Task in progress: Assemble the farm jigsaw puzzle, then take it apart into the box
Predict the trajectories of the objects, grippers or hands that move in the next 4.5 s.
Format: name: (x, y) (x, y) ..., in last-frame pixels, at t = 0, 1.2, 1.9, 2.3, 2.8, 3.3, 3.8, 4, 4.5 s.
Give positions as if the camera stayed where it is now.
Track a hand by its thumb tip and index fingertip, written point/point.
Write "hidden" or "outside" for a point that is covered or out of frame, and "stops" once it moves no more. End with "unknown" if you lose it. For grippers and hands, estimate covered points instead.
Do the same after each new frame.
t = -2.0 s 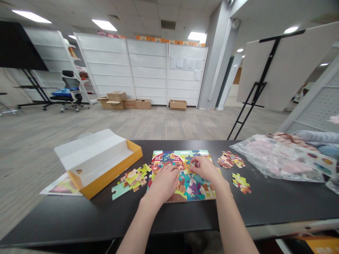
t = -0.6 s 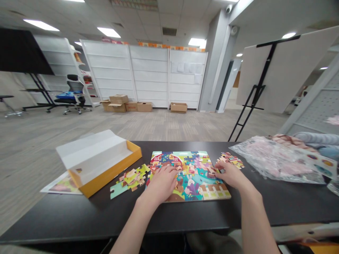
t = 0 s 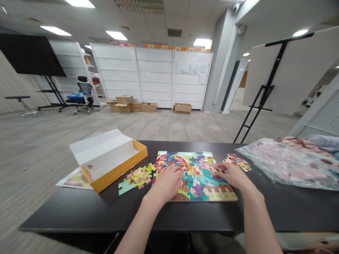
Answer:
yellow-green puzzle piece: (138, 174) (138, 172) (173, 172) (186, 166) (185, 167) (185, 167) (183, 167) (180, 166) (177, 170)
lime and cream puzzle piece: (149, 169) (149, 169) (149, 169) (151, 170) (154, 171) (161, 174) (158, 165) (162, 168) (170, 166)
pink and yellow puzzle piece: (216, 169) (209, 166) (216, 172) stops
left hand: (180, 178)/(184, 173) (142, 175)/(139, 166) (172, 179)/(177, 160) (154, 179)/(154, 167) (151, 173)/(156, 169) (159, 178)/(163, 171) (158, 174)/(161, 164) (166, 172)/(165, 170) (172, 169)/(169, 168)
right hand: (216, 172)/(218, 169) (209, 162)/(208, 164) (175, 171)/(174, 170) (187, 166)/(186, 164) (187, 166)/(186, 164) (187, 166)/(185, 163) (187, 165)/(186, 163) (184, 165)/(184, 164) (177, 166)/(181, 171)

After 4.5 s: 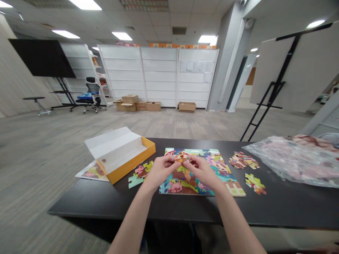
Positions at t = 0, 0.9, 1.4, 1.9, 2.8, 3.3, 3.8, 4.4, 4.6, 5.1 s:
yellow-green puzzle piece: (185, 165) (196, 163) (194, 162) (194, 161) (194, 162) (194, 162) (194, 162) (195, 162) (199, 160) (207, 163)
lime and cream puzzle piece: (179, 161) (169, 167) (168, 171) (168, 171) (168, 171) (170, 169) (177, 173) (168, 172) stops
left hand: (181, 164)/(178, 163) (166, 169)/(169, 167) (163, 175)/(167, 171) (162, 175)/(167, 170) (164, 174)/(169, 169) (167, 172)/(171, 165) (173, 175)/(176, 177) (164, 174)/(169, 173) (157, 169)/(163, 167) (141, 172)/(141, 170)
right hand: (186, 161)/(189, 166) (197, 159)/(204, 166) (196, 159)/(204, 165) (197, 159)/(204, 165) (196, 159)/(203, 166) (196, 159)/(203, 165) (197, 160)/(203, 166) (197, 160)/(203, 166) (201, 159)/(206, 165) (209, 160)/(211, 159)

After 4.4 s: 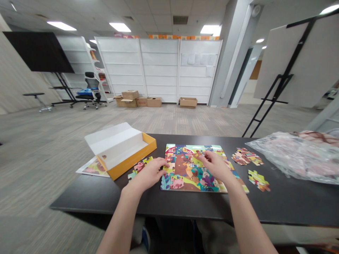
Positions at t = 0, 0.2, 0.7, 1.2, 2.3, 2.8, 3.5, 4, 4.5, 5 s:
yellow-green puzzle piece: (197, 158) (201, 156) (209, 159) (208, 160) (207, 163) hidden hidden hidden hidden hidden
pink and brown puzzle piece: (139, 167) (140, 167) (141, 167) (143, 165) (174, 167) (169, 182) stops
left hand: (165, 170)/(170, 169) (158, 165)/(164, 163) (142, 168)/(142, 166) (146, 167)/(143, 163) (173, 176)/(177, 164) (160, 188)/(169, 185) (161, 187)/(171, 186) (165, 189)/(171, 185) (166, 183)/(169, 180) (164, 172)/(169, 166)
right hand: (199, 156)/(205, 162) (203, 155)/(209, 161) (211, 156)/(213, 155) (210, 158)/(211, 156) (173, 162)/(179, 172) (181, 177)/(182, 178) (182, 187)/(180, 180) (194, 176)/(194, 173) (193, 185)/(191, 178) (194, 189)/(192, 179)

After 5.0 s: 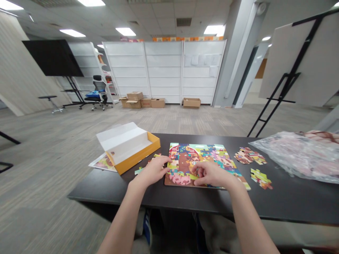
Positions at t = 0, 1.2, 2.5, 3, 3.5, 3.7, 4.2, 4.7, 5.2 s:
peach and green puzzle piece: hidden hidden (152, 165) (153, 166) (146, 159) (144, 160) (156, 169) (150, 167) hidden
green and red puzzle piece: (265, 183) (265, 183) (265, 183) (265, 183) (265, 183) (265, 183) (265, 183) (265, 183) (261, 174)
left hand: (168, 168)/(173, 163) (173, 172)/(172, 172) (154, 165)/(153, 162) (155, 170)/(151, 163) (149, 159)/(142, 157) (146, 161)/(139, 160) (157, 173)/(153, 166) (150, 169)/(147, 161) (165, 160)/(162, 156)
right hand: (197, 184)/(195, 175) (195, 182)/(195, 175) (199, 168)/(202, 169) (201, 167)/(204, 168) (204, 165)/(206, 167) (207, 162)/(209, 165) (235, 153)/(233, 157) (260, 166)/(260, 166) (258, 181)/(259, 174)

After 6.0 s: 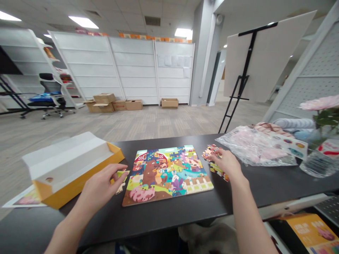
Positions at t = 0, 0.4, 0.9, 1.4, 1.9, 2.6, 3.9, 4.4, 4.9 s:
reddish-brown puzzle piece: hidden (135, 169) (133, 170) (148, 168) (154, 165) (153, 165) (172, 167) (183, 165) (182, 164)
pink patterned puzzle piece: (210, 154) (209, 154) (207, 153) (194, 152) (182, 162) (180, 162) (179, 158) (192, 159) (190, 159)
left hand: (127, 174)/(125, 169) (133, 172)/(132, 168) (134, 172)/(136, 169) (154, 170)/(155, 166) (156, 167)/(156, 162) (154, 168)/(155, 161) (175, 170)/(175, 156) (178, 177)/(179, 169) (177, 177)/(179, 169)
right hand: (212, 155)/(214, 157) (210, 156)/(214, 158) (206, 155)/(211, 158) (195, 157)/(198, 153) (179, 166)/(178, 163) (180, 170)/(176, 163) (177, 162)/(177, 157) (188, 161)/(188, 158) (187, 161)/(185, 159)

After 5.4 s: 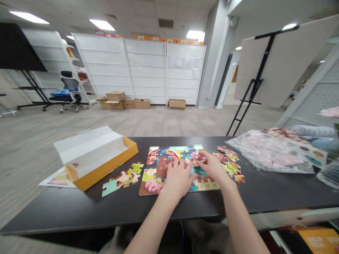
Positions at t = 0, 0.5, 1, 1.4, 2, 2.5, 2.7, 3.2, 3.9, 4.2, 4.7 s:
pink patterned puzzle piece: (202, 159) (210, 161) (211, 162) (209, 161) (208, 162) (208, 162) (208, 162) (207, 161) stops
right hand: (198, 161)/(196, 155) (208, 166)/(207, 161) (212, 164)/(210, 159) (211, 162)/(208, 156) (205, 162)/(203, 160) (205, 163)/(204, 160) (205, 162)/(203, 160) (204, 163)/(207, 159) (204, 161)/(207, 156) (203, 160)/(205, 158) (203, 158)/(203, 157)

